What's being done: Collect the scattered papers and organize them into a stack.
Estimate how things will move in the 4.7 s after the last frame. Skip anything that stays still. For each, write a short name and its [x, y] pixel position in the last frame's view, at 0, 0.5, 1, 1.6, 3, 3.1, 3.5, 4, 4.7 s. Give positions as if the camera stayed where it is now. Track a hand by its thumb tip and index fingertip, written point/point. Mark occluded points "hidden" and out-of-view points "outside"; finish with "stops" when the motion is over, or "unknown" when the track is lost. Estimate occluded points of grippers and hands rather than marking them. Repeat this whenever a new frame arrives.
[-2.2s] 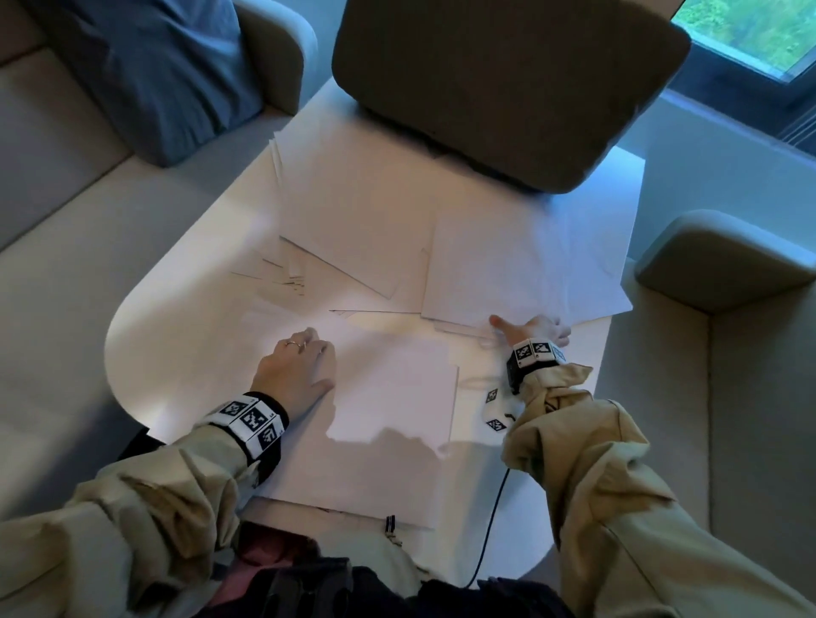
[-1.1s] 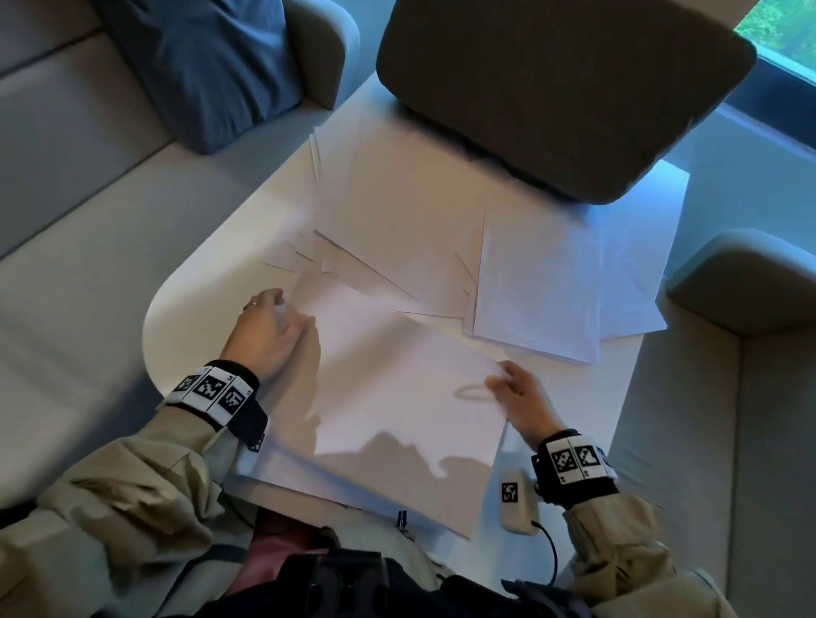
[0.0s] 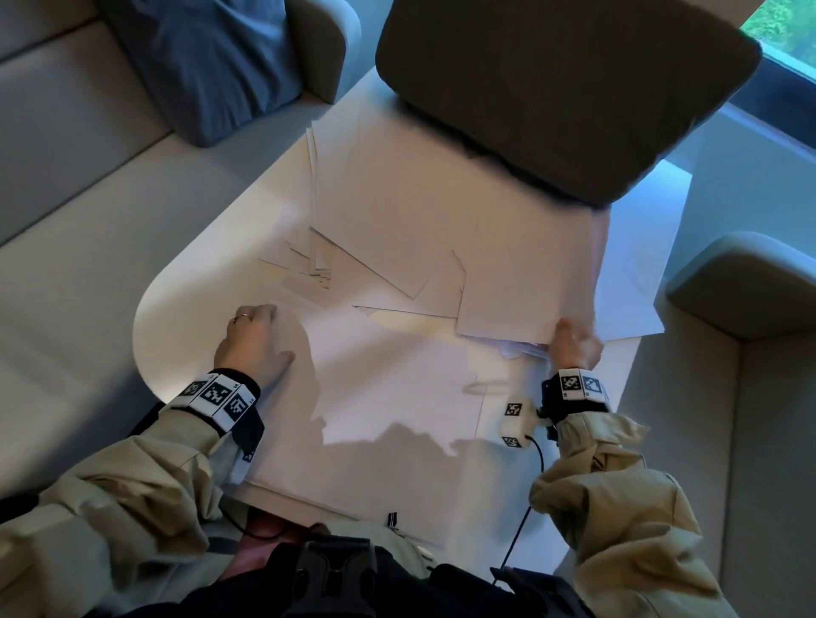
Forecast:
blank white sheet: [587, 265] [435, 328] [361, 415] [324, 398] [324, 398] [324, 398] [324, 398] [324, 398] hidden
blank white sheet: [386, 204] [386, 204] [386, 204] [386, 204] [390, 205] [395, 187] [401, 290] [391, 349] [373, 410]
left hand: [290, 353]/[271, 313] [308, 292]/[301, 280] [274, 338]/[251, 302] [266, 350]/[263, 311] [264, 345]/[262, 308] [265, 346]/[263, 308] [239, 276]/[241, 289] [300, 254]/[295, 249] [311, 319]/[316, 312]
right hand: [566, 324]/[565, 327] [529, 352]/[530, 347] [452, 390]/[458, 379] [384, 285]/[399, 258] [438, 249]/[432, 238] [455, 227]/[451, 225] [472, 344]/[470, 342] [453, 393]/[447, 384] [463, 444]/[485, 470]

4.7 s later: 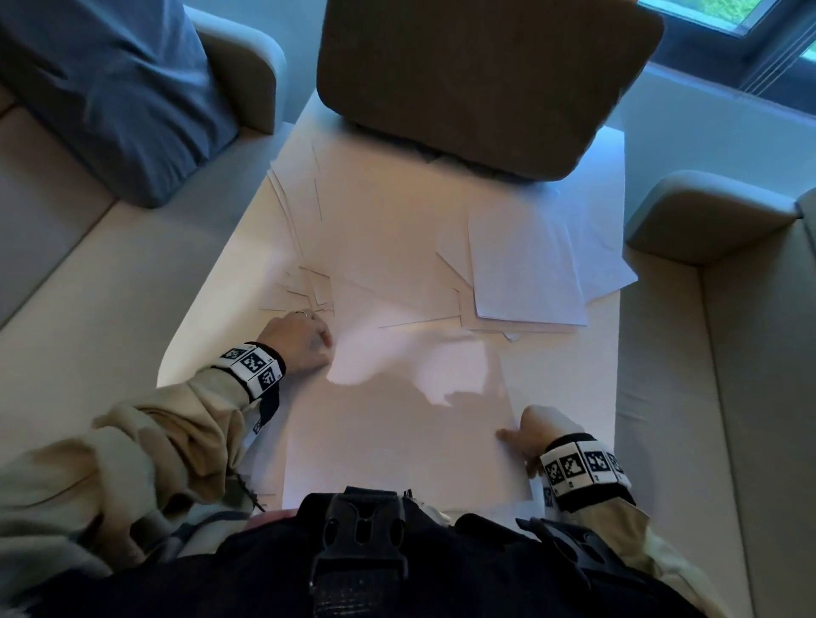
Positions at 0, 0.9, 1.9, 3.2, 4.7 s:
sheet with printed table: [389, 242] [389, 242] [403, 222] [487, 241] [568, 315]
left hand: [330, 354]/[331, 346] [414, 302]/[395, 265] [390, 267]/[392, 263] [505, 320]/[489, 301] [531, 312]/[528, 301]
right hand: [497, 429]/[524, 446] [552, 431]/[578, 415] [549, 424]/[579, 408] [546, 440]/[566, 409] [596, 300]/[600, 287]

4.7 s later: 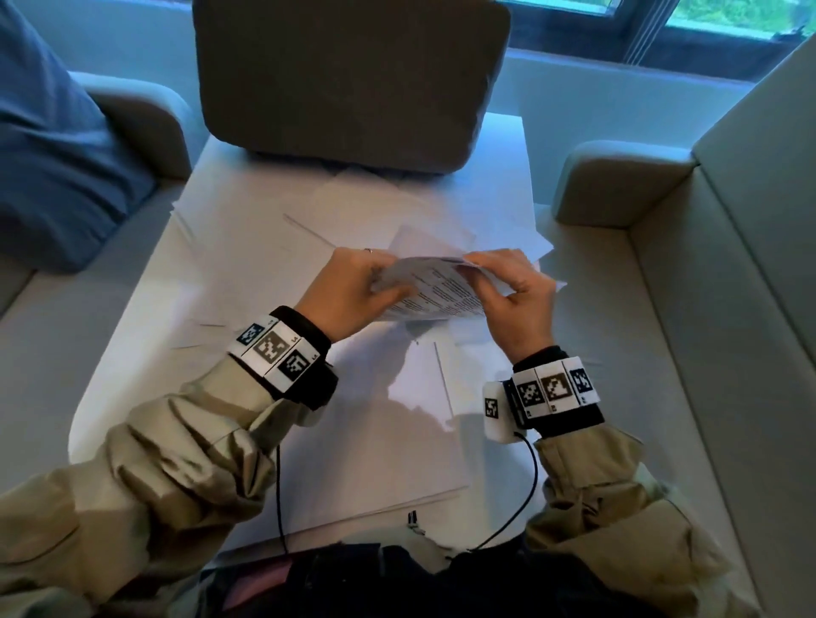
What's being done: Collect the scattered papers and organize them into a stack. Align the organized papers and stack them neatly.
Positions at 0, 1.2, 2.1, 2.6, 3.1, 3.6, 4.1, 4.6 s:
sheet with printed table: [431, 283] [312, 448] [246, 469] [259, 462] [257, 458] [306, 464] stops
stack of white papers: [351, 452] [351, 452] [272, 469] [255, 463] [250, 464] [309, 472] stops
bunch of white sheets: [376, 214] [376, 214] [376, 214] [376, 214] [376, 214] [376, 214] [424, 234] [412, 237]
left hand: [411, 290]/[408, 280] [211, 414]/[192, 369] [199, 412]/[196, 380] [252, 418]/[238, 385] [311, 418]/[299, 391] [339, 382]/[337, 360] [419, 303]/[412, 270] [365, 236]/[370, 227]
right hand: [466, 265]/[464, 252] [440, 411]/[461, 407] [404, 415]/[416, 408] [442, 392]/[448, 380] [484, 303]/[505, 300] [484, 270]/[494, 287] [436, 227]/[447, 248] [463, 243]/[472, 225]

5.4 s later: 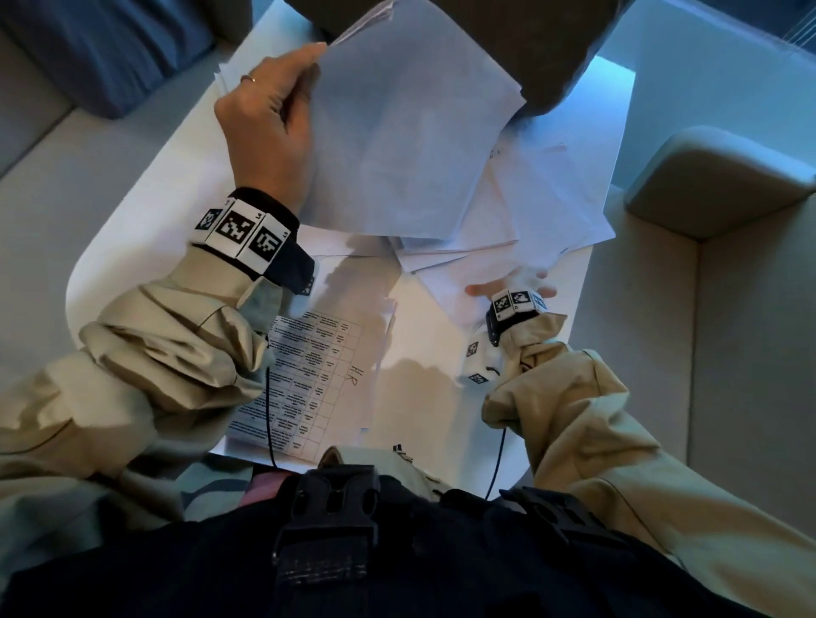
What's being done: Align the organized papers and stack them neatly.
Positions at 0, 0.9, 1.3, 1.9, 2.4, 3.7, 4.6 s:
bunch of white sheets: [402, 127] [381, 180] [382, 242] [329, 235] [382, 206] [287, 355] [285, 371]
stapled white papers: [491, 261] [563, 85] [399, 155] [411, 219] [423, 226] [307, 338] [302, 350]
left hand: [304, 60]/[316, 48] [282, 138]/[283, 114] [288, 166]/[312, 153] [317, 199]/[309, 135] [323, 203]/[340, 151] [176, 298]/[157, 265] [243, 322]/[229, 294]
right hand: [467, 285]/[527, 281] [627, 189]/[616, 196] [508, 240]/[479, 200] [452, 297]/[488, 266] [501, 273]/[515, 263] [377, 364]/[376, 348] [394, 272]/[408, 250]

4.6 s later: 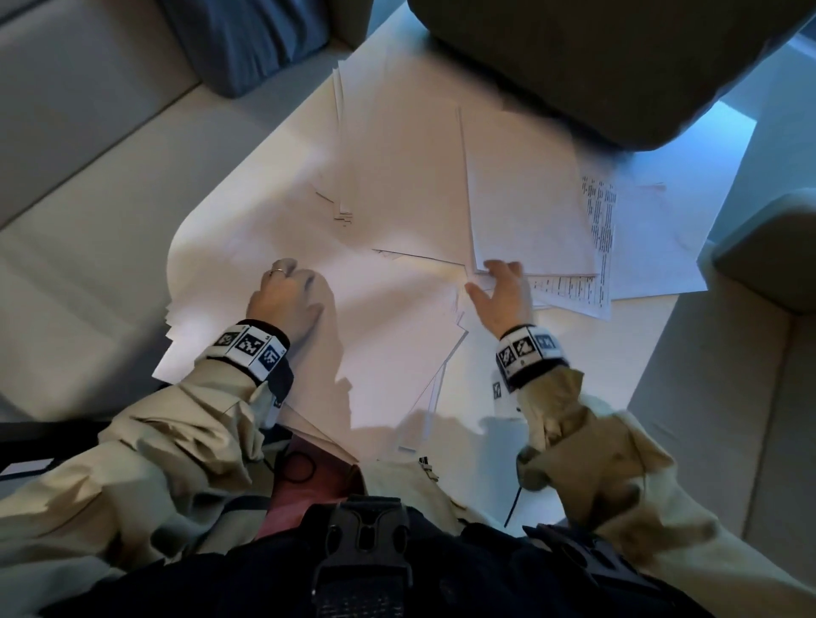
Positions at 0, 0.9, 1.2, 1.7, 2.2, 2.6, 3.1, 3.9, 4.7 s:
thin white paper packet: [525, 194] [526, 193] [496, 172] [373, 232] [336, 119] [326, 104] [337, 118] [329, 126] outside
blank white sheet: hidden hidden hidden [526, 184] [526, 184] [526, 184] [526, 184] [519, 179] [154, 235]
left hand: [317, 302]/[308, 273] [319, 303]/[309, 275] [319, 299]/[310, 275] [423, 241]/[425, 211] [259, 132]/[256, 145] [256, 120]/[251, 136] [265, 131]/[260, 145] [255, 133]/[250, 134] outside
right hand: [468, 282]/[486, 263] [506, 255]/[497, 259] [537, 219]/[523, 202] [489, 249]/[468, 241] [504, 241]/[513, 223] [464, 261]/[486, 244] [463, 268]/[486, 248] [478, 256]/[500, 233] [392, 245]/[381, 224]

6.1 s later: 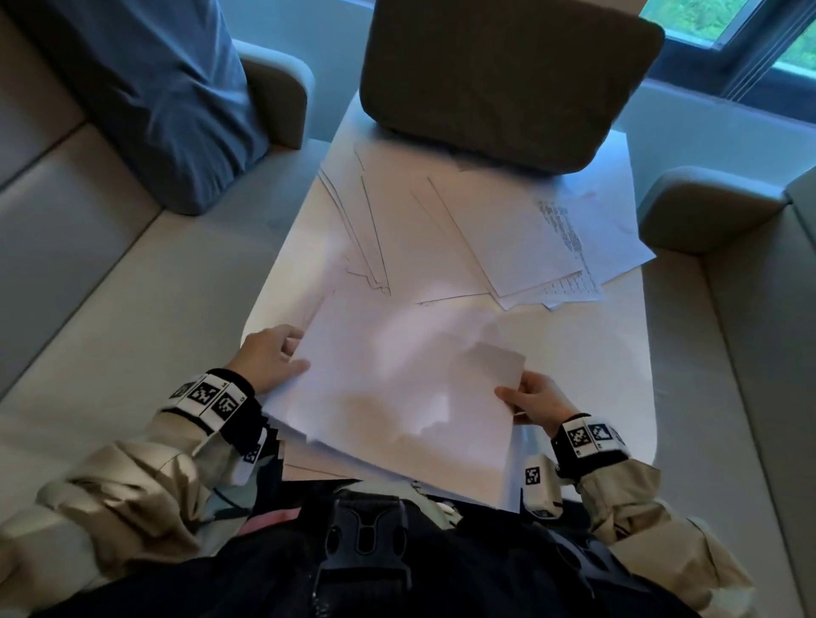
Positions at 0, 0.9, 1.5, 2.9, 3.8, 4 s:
thin white paper packet: [402, 389] [362, 375] stops
thin white paper packet: [414, 236] [414, 236] [391, 206] [293, 187] [287, 176] [282, 175]
blank white sheet: hidden hidden hidden [416, 202] [410, 218] [409, 215]
left hand: [305, 364]/[302, 339] [316, 398]/[314, 356] [311, 382]/[308, 353] [268, 189]/[273, 181] [265, 190]/[265, 185] [262, 188]/[262, 184]
right hand: [498, 391]/[496, 383] [381, 278]/[415, 263] [401, 273]/[413, 259] [418, 201]/[418, 191] [409, 233]/[411, 240] [418, 230]/[414, 236]

